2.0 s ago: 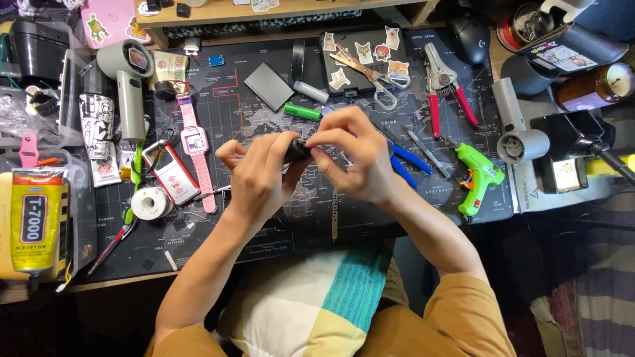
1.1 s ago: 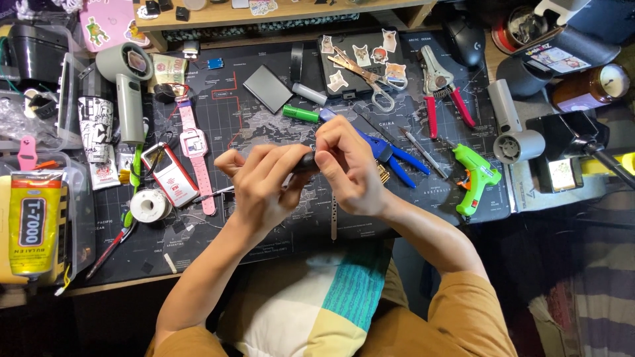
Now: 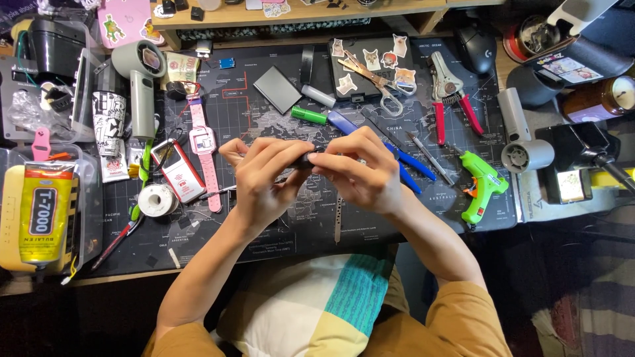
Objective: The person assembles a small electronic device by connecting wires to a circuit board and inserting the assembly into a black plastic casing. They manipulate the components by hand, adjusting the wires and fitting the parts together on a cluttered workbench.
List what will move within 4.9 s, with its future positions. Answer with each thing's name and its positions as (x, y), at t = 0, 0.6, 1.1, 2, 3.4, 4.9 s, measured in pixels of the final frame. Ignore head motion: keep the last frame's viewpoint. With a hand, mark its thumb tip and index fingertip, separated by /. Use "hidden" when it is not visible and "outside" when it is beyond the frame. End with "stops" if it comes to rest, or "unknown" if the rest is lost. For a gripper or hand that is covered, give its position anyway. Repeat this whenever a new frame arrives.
black plastic device casing: (304, 161) (312, 169) (309, 173) (289, 164) (280, 163) (310, 183)
left hand: (314, 156)/(316, 146) (322, 173)/(326, 157) (326, 182)/(326, 162) (303, 175)/(301, 151) (290, 172)/(298, 152) (319, 190)/(324, 173)
right hand: (317, 163)/(310, 158) (325, 169)/(322, 165) (328, 170)/(327, 175) (337, 158)/(346, 165) (407, 154)/(397, 159) (325, 183)/(327, 182)

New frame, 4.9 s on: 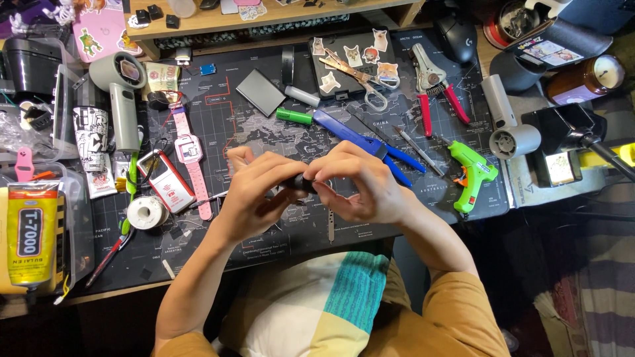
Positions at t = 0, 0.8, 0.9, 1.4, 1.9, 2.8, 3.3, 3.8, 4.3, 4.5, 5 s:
black plastic device casing: (297, 182) (298, 191) (298, 193) (295, 198) (288, 195) (288, 197) (291, 189) (296, 192) (275, 176) (265, 174) (288, 179)
left hand: (307, 188)/(311, 171) (306, 193)/(311, 184) (307, 195)/(313, 186) (305, 200)/(315, 191) (299, 198)/(304, 190) (307, 203)/(320, 190) (298, 194)/(311, 177) (308, 197)/(318, 181) (279, 186)/(288, 161) (270, 188)/(271, 158) (295, 180)/(291, 166)
right hand: (311, 181)/(312, 180) (313, 183)/(289, 176) (313, 184)/(286, 175) (317, 193)/(286, 185) (306, 193)/(286, 183) (319, 197)/(289, 200) (313, 190)/(304, 184) (316, 196)/(317, 192) (363, 201)/(362, 192) (368, 170)/(381, 164) (310, 184)/(303, 171)

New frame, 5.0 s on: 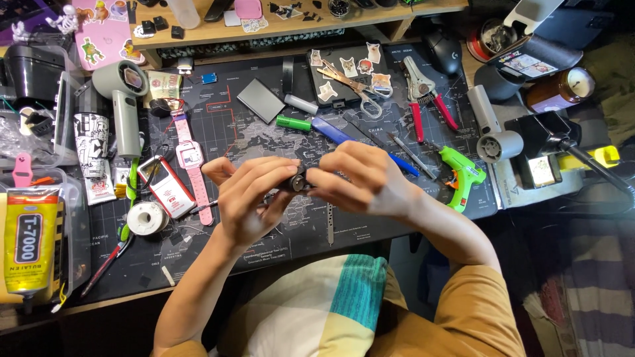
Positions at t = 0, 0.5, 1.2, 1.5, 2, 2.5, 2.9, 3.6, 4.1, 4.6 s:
black plastic device casing: (295, 181) (305, 181) (289, 173) (298, 173) (306, 177) (296, 174) (270, 155) (250, 166) (293, 212) (284, 250)
green circuit board: hidden hidden hidden hidden hidden hidden hidden (279, 170) (286, 187) (284, 215)
left hand: (301, 181)/(298, 168) (302, 182)/(303, 173) (298, 176)/(285, 163) (302, 177)/(294, 165) (308, 184)/(309, 165) (300, 183)/(297, 162) (278, 160)/(259, 145) (269, 171)/(237, 159) (288, 239)/(310, 251) (250, 314)/(277, 271)
right hand: (316, 185)/(308, 174) (321, 191)/(319, 189) (330, 145)/(342, 145) (326, 148)/(324, 146) (324, 176)/(328, 168) (325, 172)/(320, 156) (309, 168)/(309, 145) (299, 171)/(280, 163) (306, 182)/(282, 163) (298, 200)/(274, 216)

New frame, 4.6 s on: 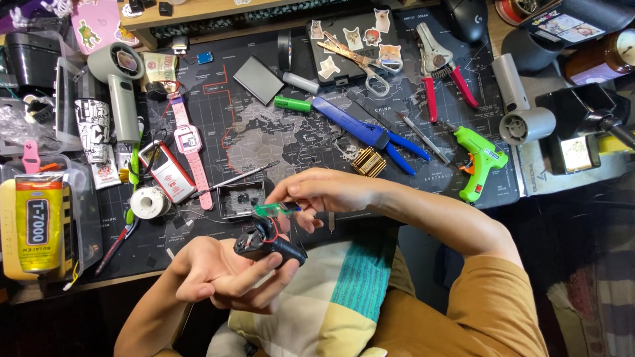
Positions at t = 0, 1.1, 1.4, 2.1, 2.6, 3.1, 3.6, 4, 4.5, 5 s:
black plastic device casing: (270, 248) (271, 248) (259, 239) (250, 176) (248, 135) (247, 135) (248, 141) (247, 142) (246, 146) (244, 147)
green circuit board: (275, 209) (278, 201) (276, 193) (281, 183) (284, 176) (288, 182) (291, 190) (293, 193) stops
left hand: (231, 312)/(262, 269) (210, 284)/(215, 296) (259, 291)/(270, 258) (239, 208)/(256, 210) (259, 137)/(245, 123) (253, 141)/(239, 134) (253, 146)/(236, 142) (251, 146)/(234, 143) (252, 148)/(235, 146) (247, 153)/(233, 150)
right hand: (289, 194)/(267, 209) (286, 204)/(282, 197) (287, 207)/(270, 187) (292, 190)/(276, 147) (305, 159)/(281, 134) (304, 157)/(278, 137) (306, 173)/(282, 148) (308, 170)/(283, 151) (307, 165)/(283, 151) (305, 162)/(280, 152)

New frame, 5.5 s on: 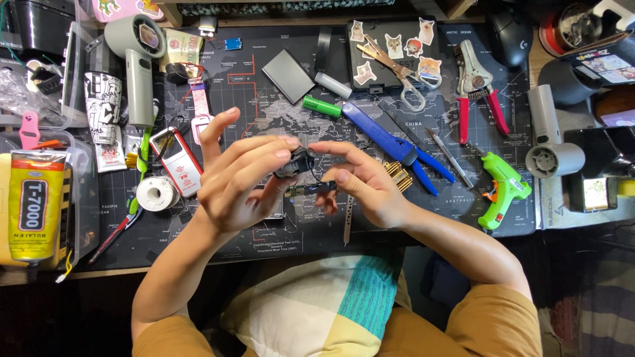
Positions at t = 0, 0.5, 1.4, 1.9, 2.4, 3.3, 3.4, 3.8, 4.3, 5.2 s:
black plastic device casing: (294, 163) (290, 165) (307, 191) hidden hidden hidden hidden (308, 201) stops
green circuit board: (312, 188) (317, 174) (330, 164) (194, 265) (327, 176) stops
small round black component with red wires: (177, 73) (177, 73) (177, 73) (177, 73) (177, 73) (177, 73) (177, 73) (177, 73) (201, 73) (285, 159)
white, teal and yellow patchwork pillow: (312, 305) (312, 305) (312, 305) (312, 305) (265, 312) (312, 318) stops
left hand: (286, 172)/(286, 158) (280, 205)/(297, 201) (317, 209)/(319, 219) (199, 293)/(203, 299) unknown
right hand: (336, 174)/(313, 147) (328, 183)/(318, 144) (342, 183)/(344, 172) (214, 292)/(203, 274) outside outside/(307, 352) (318, 293)/(306, 287) (182, 78)/(180, 65) (198, 79)/(210, 75) (288, 170)/(290, 165)

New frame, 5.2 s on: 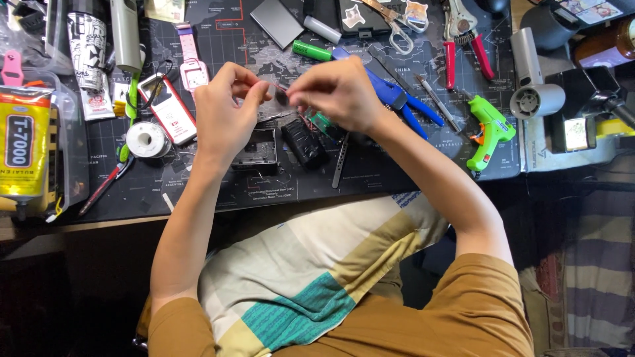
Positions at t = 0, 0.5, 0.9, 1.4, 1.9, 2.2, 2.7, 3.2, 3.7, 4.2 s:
small round black component with red wires: (283, 95) (283, 104) (286, 106) (287, 103) (288, 97) (296, 96) (292, 87) (297, 85) (300, 92) (300, 96)
left hand: (268, 82)/(259, 87) (257, 67)/(254, 72) (301, 117)/(290, 115) (311, 131)/(302, 129) (305, 135)/(305, 135) (297, 110)/(292, 113) (303, 104)/(298, 107) (306, 112)/(306, 113) (311, 118)/(308, 119) (302, 114)/(302, 113)
right hand: (286, 103)/(288, 99) (305, 125)/(293, 106) (308, 105)/(302, 105) (320, 122)/(319, 127) (336, 117)/(331, 126) (331, 115)/(322, 119) (333, 121)/(326, 126) (334, 119)/(326, 121) (332, 107)/(304, 95) (333, 112)/(307, 104)

